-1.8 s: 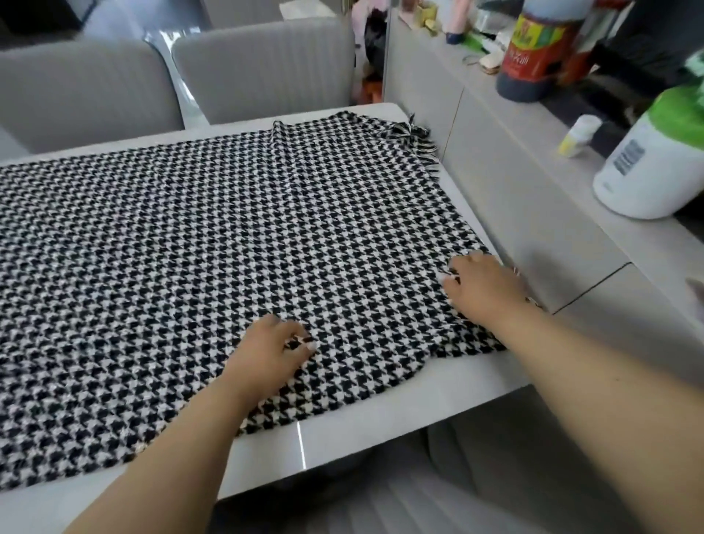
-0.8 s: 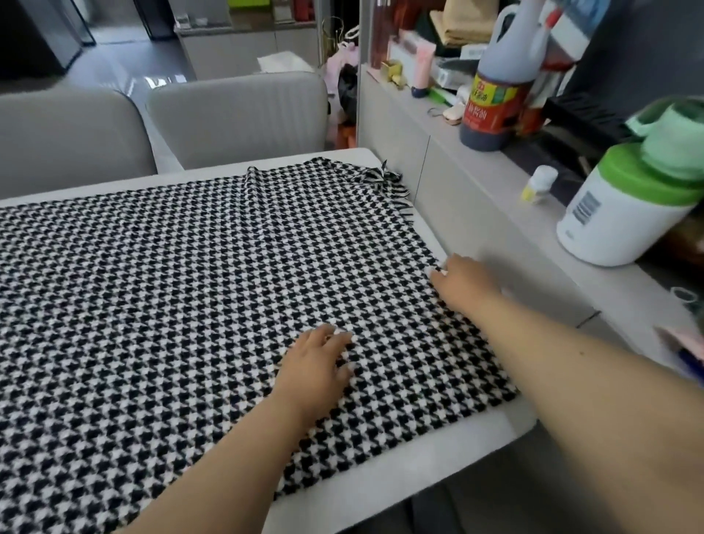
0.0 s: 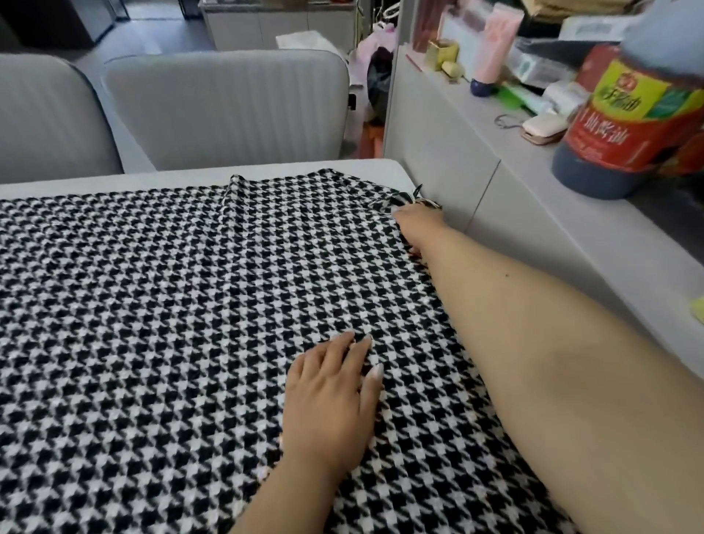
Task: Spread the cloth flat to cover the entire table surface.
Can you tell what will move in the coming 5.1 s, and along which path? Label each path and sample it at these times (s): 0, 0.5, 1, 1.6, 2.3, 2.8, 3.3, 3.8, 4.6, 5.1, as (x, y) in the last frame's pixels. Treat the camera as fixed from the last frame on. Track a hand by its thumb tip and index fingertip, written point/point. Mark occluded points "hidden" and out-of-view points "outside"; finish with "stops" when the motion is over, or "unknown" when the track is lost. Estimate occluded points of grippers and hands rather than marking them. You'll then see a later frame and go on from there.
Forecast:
black-and-white houndstooth cloth: (198, 341) (197, 345) (202, 348) (195, 348) (193, 351) (195, 347) (200, 339) (209, 330) (130, 346) (18, 348)
left hand: (378, 363)/(368, 322) (380, 370)/(369, 325) (378, 368)/(371, 325) (373, 363)/(369, 326) (374, 493)/(369, 449) (444, 517)/(430, 474) outside/(240, 460) outside/(161, 473) outside unknown
right hand: (396, 204)/(398, 214) (382, 222)/(396, 189) (374, 214)/(380, 223) (372, 215)/(397, 198) (498, 407)/(519, 386) (529, 429)/(546, 374) (400, 523)/(433, 436) outside outside unknown

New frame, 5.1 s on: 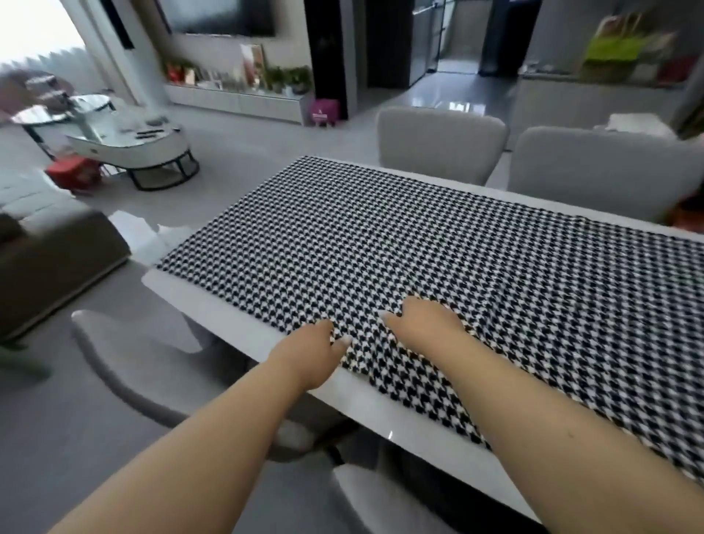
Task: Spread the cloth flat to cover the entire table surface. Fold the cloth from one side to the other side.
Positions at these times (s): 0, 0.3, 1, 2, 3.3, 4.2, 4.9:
black-and-white houndstooth cloth: (440, 264) (440, 264) (440, 264) (440, 264) (221, 230) (205, 203) (186, 174)
left hand: (349, 333)/(329, 333) (236, 321)/(228, 336) outside (113, 208)/(108, 216) (180, 266)/(178, 283) (156, 235)/(155, 234) (157, 182)/(170, 190)
right hand: (383, 308)/(409, 305) (264, 283)/(294, 287) (40, 243)/(72, 261) (120, 206)/(121, 221) (168, 268)/(165, 270) (163, 237)/(159, 244) (142, 178)/(142, 187)

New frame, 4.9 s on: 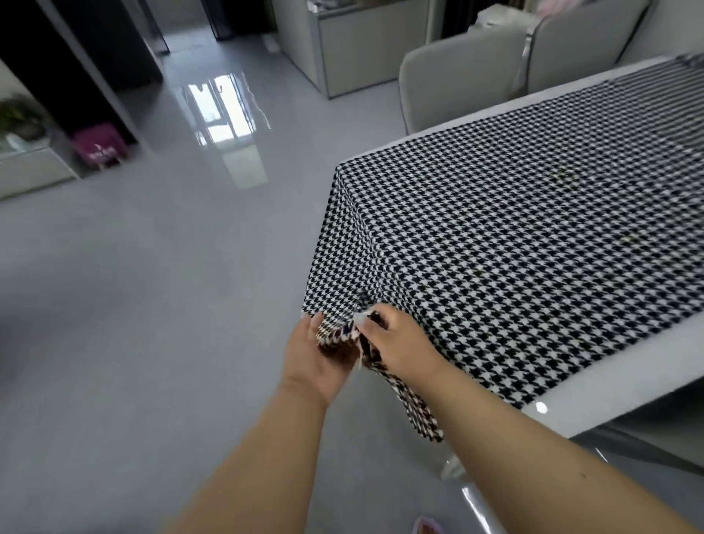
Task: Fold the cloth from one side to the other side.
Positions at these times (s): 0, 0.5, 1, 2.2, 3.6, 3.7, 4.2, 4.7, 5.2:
black-and-white houndstooth cloth: (506, 226) (543, 212) (526, 201) (535, 182) (682, 194) (696, 210) outside outside outside
left hand: (313, 314)/(335, 309) (331, 290)/(342, 287) (332, 266)/(338, 262) (328, 225)/(320, 226) outside outside outside outside outside
right hand: (354, 314)/(359, 331) (408, 299)/(384, 257) (429, 186)/(422, 211) (527, 149)/(521, 164) outside outside outside outside outside

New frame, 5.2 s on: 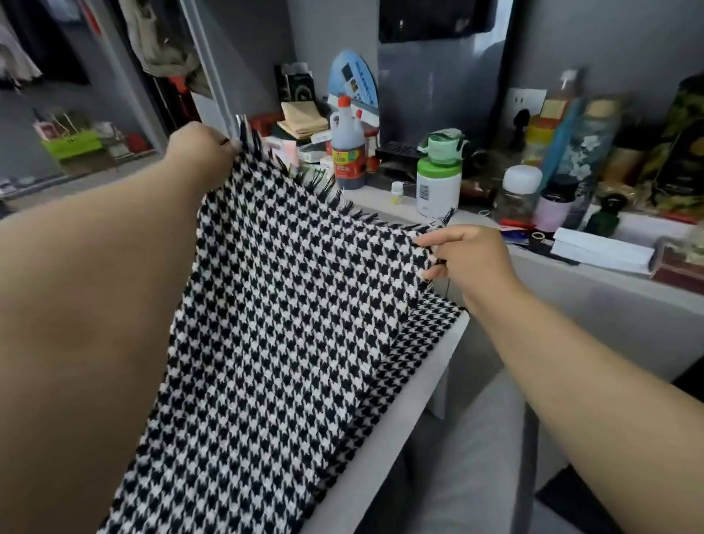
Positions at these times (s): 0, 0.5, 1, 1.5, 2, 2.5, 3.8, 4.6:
black-and-white houndstooth cloth: (280, 347) (379, 302) (370, 306) (277, 337) (277, 337) (226, 390) (177, 428) (179, 440)
left hand: (240, 139)/(221, 166) (333, 198)/(319, 214) (339, 245)/(343, 227) (348, 331)/(334, 312) (224, 476)/(196, 473) outside outside outside
right hand: (442, 252)/(418, 245) (473, 264)/(454, 264) (463, 303)/(452, 309) (399, 325)/(397, 321) (283, 401)/(282, 392) (157, 529)/(170, 486) (176, 482)/(174, 483) (180, 483)/(180, 479)

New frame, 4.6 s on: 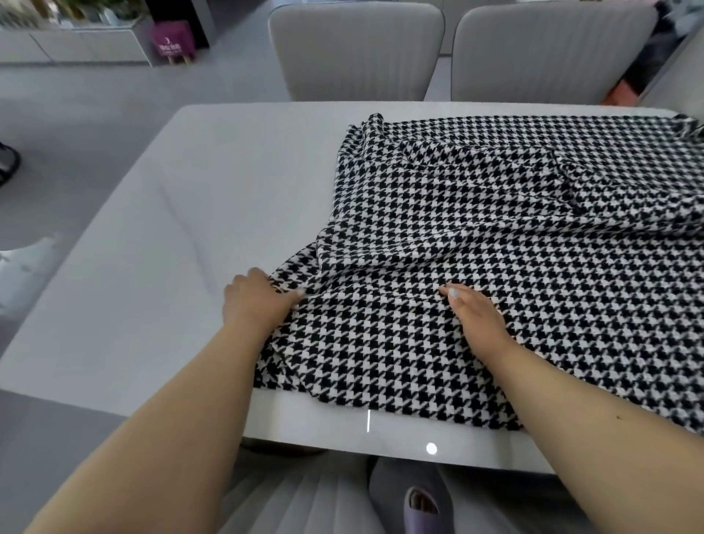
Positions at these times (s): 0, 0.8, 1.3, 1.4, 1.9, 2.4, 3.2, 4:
black-and-white houndstooth cloth: (506, 264) (462, 262) (456, 265) (460, 262) (461, 260) (458, 257) (456, 259) (431, 256)
left hand: (297, 285)/(266, 292) (271, 355)/(250, 361) (235, 313)/(225, 318) (270, 293)/(276, 289) (264, 250)/(260, 252) (292, 235)/(287, 237) (237, 195)/(246, 197) (251, 368)/(223, 356)
right hand: (451, 289)/(441, 284) (441, 291)/(439, 289) (385, 309)/(397, 288) stops

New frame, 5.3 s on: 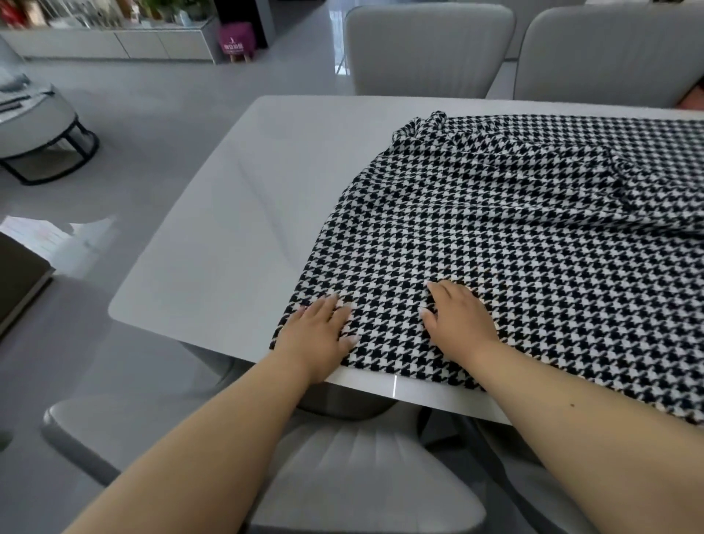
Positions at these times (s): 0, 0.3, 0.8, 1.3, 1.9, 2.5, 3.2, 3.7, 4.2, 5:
black-and-white houndstooth cloth: (512, 248) (432, 219) (432, 219) (432, 219) (432, 219) (432, 219) (432, 219) (432, 219) (474, 165) (436, 139)
left hand: (354, 330)/(346, 296) (317, 314)/(292, 302) (212, 309)/(214, 328) outside outside (65, 77)/(67, 89) (278, 65)/(277, 77) (381, 104)/(391, 105) (405, 122)/(396, 115) (393, 84)/(391, 87)
right hand: (423, 305)/(431, 278) (415, 293)/(425, 281) (254, 245)/(259, 258) outside outside (76, 43)/(88, 63) (265, 78)/(262, 92) (339, 115)/(331, 124) (357, 134)/(353, 138) (365, 153)/(364, 158)

